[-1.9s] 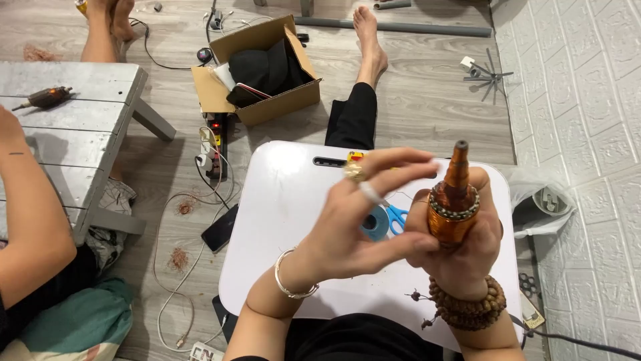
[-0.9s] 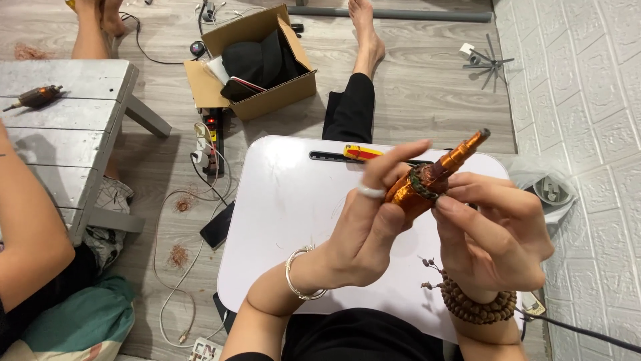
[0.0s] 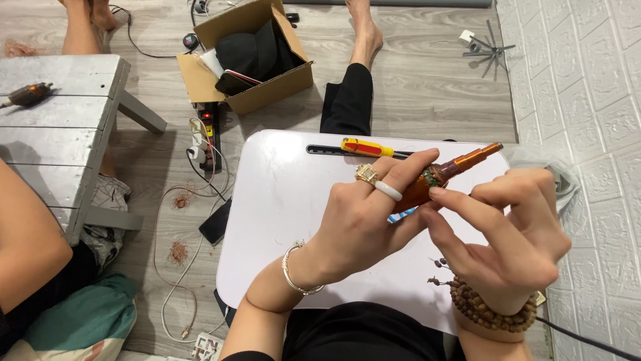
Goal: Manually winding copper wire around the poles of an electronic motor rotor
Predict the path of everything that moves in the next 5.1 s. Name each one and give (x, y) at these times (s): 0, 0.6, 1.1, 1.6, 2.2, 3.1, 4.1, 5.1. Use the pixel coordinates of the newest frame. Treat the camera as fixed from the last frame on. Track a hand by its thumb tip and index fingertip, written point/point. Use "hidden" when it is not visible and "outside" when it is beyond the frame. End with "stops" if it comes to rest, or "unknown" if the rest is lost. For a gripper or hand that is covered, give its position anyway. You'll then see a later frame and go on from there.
copper-wound motor rotor: (429, 183) (434, 182) (431, 201) (429, 208) (426, 201) (410, 200) (399, 194) (386, 181)
left hand: (431, 210)/(431, 149) (440, 196)/(432, 150) (420, 230)/(450, 171) (426, 235)/(450, 184) (421, 226)/(443, 175) (400, 232)/(431, 175) (375, 205)/(415, 174) (360, 157)/(422, 171)
right hand: (417, 208)/(438, 193) (456, 228)/(459, 228) (451, 221)/(463, 205) (432, 213)/(443, 204) (434, 210)/(451, 195) (418, 209)/(438, 218) (440, 229)/(452, 228) (437, 247)/(459, 241)

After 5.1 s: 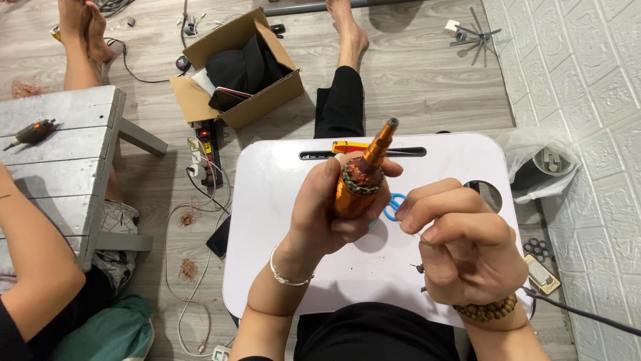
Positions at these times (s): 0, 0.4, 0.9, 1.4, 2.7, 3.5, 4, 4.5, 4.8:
copper-wound motor rotor: (361, 180) (362, 185) (349, 197) (371, 196) (390, 195) (399, 193) (392, 195) (393, 198) (399, 205)
left hand: (331, 159)/(396, 167) (337, 159)/(399, 172) (338, 163)/(382, 181) (348, 168)/(392, 184) (358, 171)/(407, 192) (369, 171)/(418, 195) (358, 176)/(399, 193) (360, 189)/(398, 193) (367, 203)/(402, 194)
right hand: (416, 240)/(433, 233) (413, 252)/(427, 243) (413, 273)/(421, 264) (435, 266)/(451, 258) (500, 261)/(513, 247) (452, 220)/(464, 220) (428, 225)/(442, 224) (418, 224)/(438, 226) (424, 223)/(444, 228)

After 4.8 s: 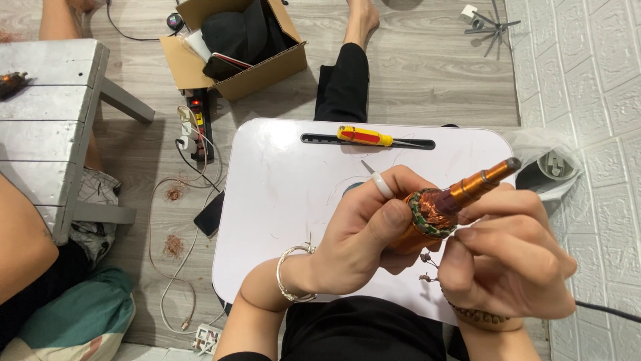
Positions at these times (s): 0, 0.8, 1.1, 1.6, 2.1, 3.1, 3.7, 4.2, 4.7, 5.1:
copper-wound motor rotor: (433, 213) (435, 220) (437, 220) (434, 220) (434, 215) (422, 211) (408, 196) (422, 201) (399, 178) (399, 181)
left hand: (399, 208)/(433, 200) (405, 219)/(432, 210) (409, 220)/(433, 209) (407, 223)/(430, 208) (407, 215)/(428, 205) (394, 213)/(418, 197) (403, 223)/(399, 174) (425, 234)/(404, 178) (399, 207)/(384, 154) (391, 209)/(387, 158)
right hand: (450, 232)/(473, 240) (445, 239)/(464, 251) (442, 247)/(463, 257) (431, 266)/(455, 257) (444, 239)/(474, 242) (443, 228)/(463, 233) (424, 234)/(464, 220) (432, 218)/(451, 202) (427, 243)/(427, 245) (387, 292)/(393, 292)

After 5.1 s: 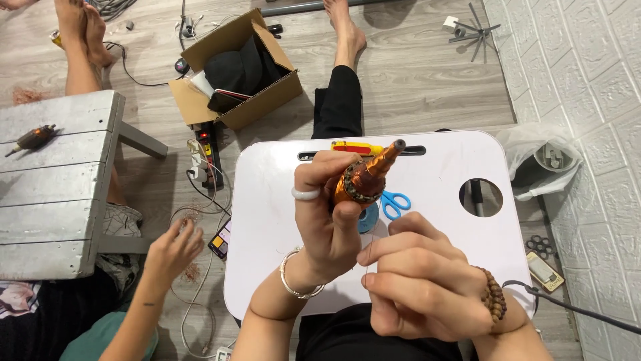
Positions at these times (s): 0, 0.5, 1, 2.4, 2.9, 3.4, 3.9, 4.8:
copper-wound motor rotor: (361, 182) (380, 181) (389, 188) (407, 193) (393, 187) (399, 199) (397, 202) (401, 204)
left hand: (353, 208)/(350, 162) (361, 194)/(373, 161) (385, 208)/(367, 169) (404, 216)/(388, 174) (384, 211)/(379, 170) (395, 225)/(378, 181) (397, 229)/(376, 182) (399, 232)/(379, 183)
right hand: (365, 287)/(368, 286) (380, 304)/(388, 283) (391, 303)/(402, 289) (410, 286)/(413, 302) (437, 277)/(440, 287) (440, 279)/(439, 261) (417, 235)/(429, 237) (431, 223)/(428, 224)

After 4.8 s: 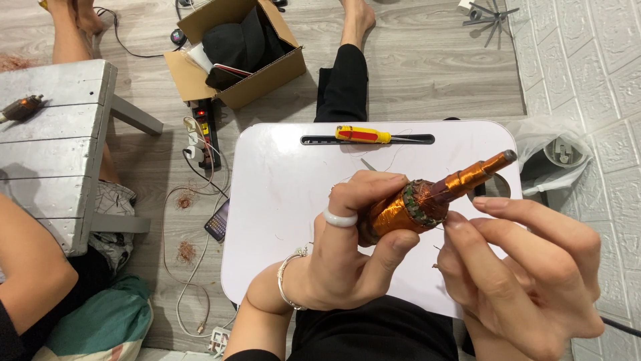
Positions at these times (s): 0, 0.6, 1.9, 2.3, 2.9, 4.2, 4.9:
copper-wound motor rotor: (419, 205) (415, 202) (411, 197) (421, 209) (426, 209) (425, 217) (408, 201)
left hand: (414, 234)/(395, 181) (408, 232)/(395, 180) (407, 226)/(395, 178) (414, 241)/(404, 187) (415, 239)/(408, 187) (419, 245)/(406, 197) (397, 232)/(395, 181)
right hand: (446, 225)/(444, 227) (426, 230)/(440, 225) (460, 231)/(471, 232) (440, 228)/(478, 211) (441, 241)/(466, 191) (438, 246)/(471, 207) (527, 262)/(565, 179)

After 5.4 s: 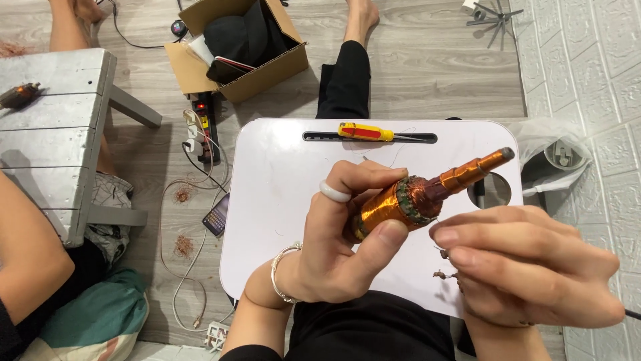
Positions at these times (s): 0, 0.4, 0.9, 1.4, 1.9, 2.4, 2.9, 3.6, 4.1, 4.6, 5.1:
copper-wound motor rotor: (411, 201) (416, 202) (418, 201) (436, 183) (427, 165) (417, 183) (418, 195) (414, 198) (405, 198) (411, 188) (422, 203)
left hand: (397, 230)/(397, 179) (398, 230)/(406, 176) (406, 232)/(405, 178) (436, 208)/(425, 162) (425, 188)/(417, 148) (416, 213)/(403, 163) (419, 230)/(396, 173) (421, 230)/(396, 174) (397, 224)/(386, 172) (407, 223)/(391, 166) (419, 237)/(393, 183)
right hand: (457, 259)/(457, 254) (453, 247)/(470, 250) (448, 252)/(474, 249) (515, 235)/(519, 248) outside (469, 245)/(476, 240) (449, 218)/(455, 237) (436, 223)/(446, 231) (501, 246)/(507, 228) (454, 221)/(466, 229) (440, 224)/(452, 234)

